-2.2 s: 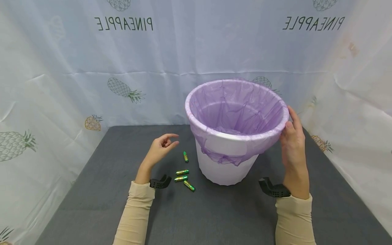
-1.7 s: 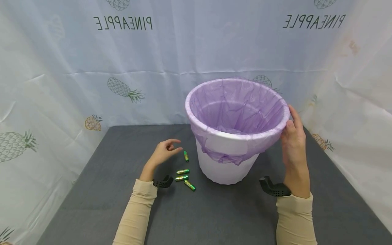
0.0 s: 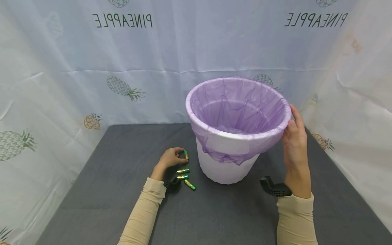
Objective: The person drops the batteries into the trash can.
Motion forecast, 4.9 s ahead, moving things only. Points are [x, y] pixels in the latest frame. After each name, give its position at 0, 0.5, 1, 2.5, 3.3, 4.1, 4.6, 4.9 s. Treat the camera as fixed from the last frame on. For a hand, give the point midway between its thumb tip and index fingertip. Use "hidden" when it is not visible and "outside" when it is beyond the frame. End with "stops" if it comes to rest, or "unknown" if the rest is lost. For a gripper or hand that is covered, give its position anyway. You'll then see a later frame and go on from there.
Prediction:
green and gold battery: [186, 154] [185, 154] [183, 150] [181, 140] [179, 130] [175, 114] [180, 108] [187, 105]
left hand: [186, 157] [185, 157] [182, 151] [181, 142] [178, 133] [175, 118] [179, 110] [186, 108]
right hand: [292, 111] [293, 110] [292, 110] [291, 110] [290, 108] [285, 104] stops

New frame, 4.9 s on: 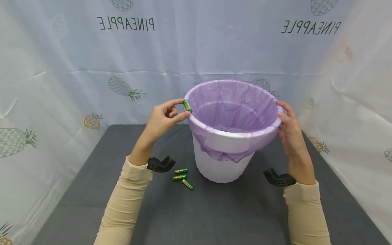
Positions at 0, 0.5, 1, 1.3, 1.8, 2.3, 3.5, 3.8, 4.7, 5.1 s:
green and gold battery: [187, 106] [194, 113] hidden hidden hidden hidden hidden hidden hidden hidden
left hand: [186, 109] [189, 108] [174, 116] [168, 129] [171, 142] [172, 146] [176, 166] [177, 170] [174, 169] [173, 169]
right hand: [280, 107] [280, 106] [283, 106] [286, 109] [284, 113] stops

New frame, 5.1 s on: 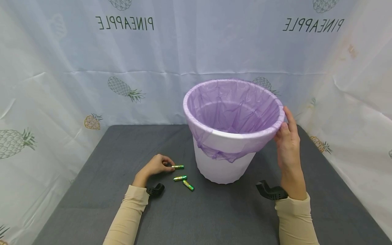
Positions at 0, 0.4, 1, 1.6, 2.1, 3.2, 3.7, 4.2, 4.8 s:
green and gold battery: [178, 167] [177, 165] [175, 160] [171, 152] [168, 142] [168, 120] [169, 112] [174, 108] [185, 105]
left hand: [173, 170] [173, 169] [170, 163] [166, 156] [164, 147] [161, 126] [162, 117] [166, 112] [178, 110]

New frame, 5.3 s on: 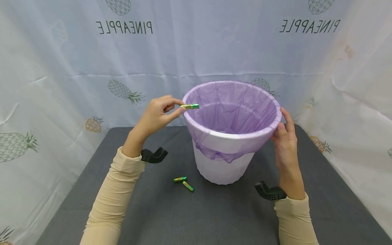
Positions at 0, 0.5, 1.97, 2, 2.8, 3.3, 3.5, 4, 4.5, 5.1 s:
left hand: [184, 110] [188, 107] [172, 133] [172, 134] [170, 148] [173, 158] [172, 161] [175, 171] [176, 178] [176, 183]

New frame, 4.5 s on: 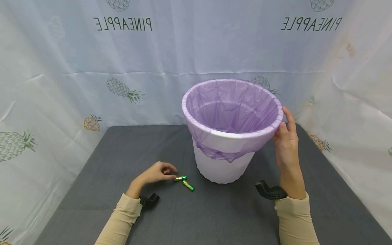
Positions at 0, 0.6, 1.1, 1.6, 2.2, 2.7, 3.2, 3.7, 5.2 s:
green and gold battery: [181, 178] [180, 178] [180, 178] [180, 177] [179, 173] [177, 169] [174, 166] [171, 153] [170, 130]
left hand: [175, 178] [176, 182] [174, 182] [174, 181] [173, 177] [170, 173] [168, 170] [164, 158] [163, 135]

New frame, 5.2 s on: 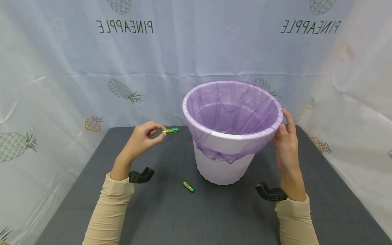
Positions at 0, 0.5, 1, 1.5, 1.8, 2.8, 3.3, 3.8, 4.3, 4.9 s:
green and gold battery: [171, 131] [169, 122] [170, 114] [177, 109] [184, 107] [192, 110] hidden hidden hidden hidden
left hand: [163, 136] [161, 127] [162, 119] [169, 114] [176, 111] [185, 108] [181, 112] [174, 125] [176, 142] [179, 158]

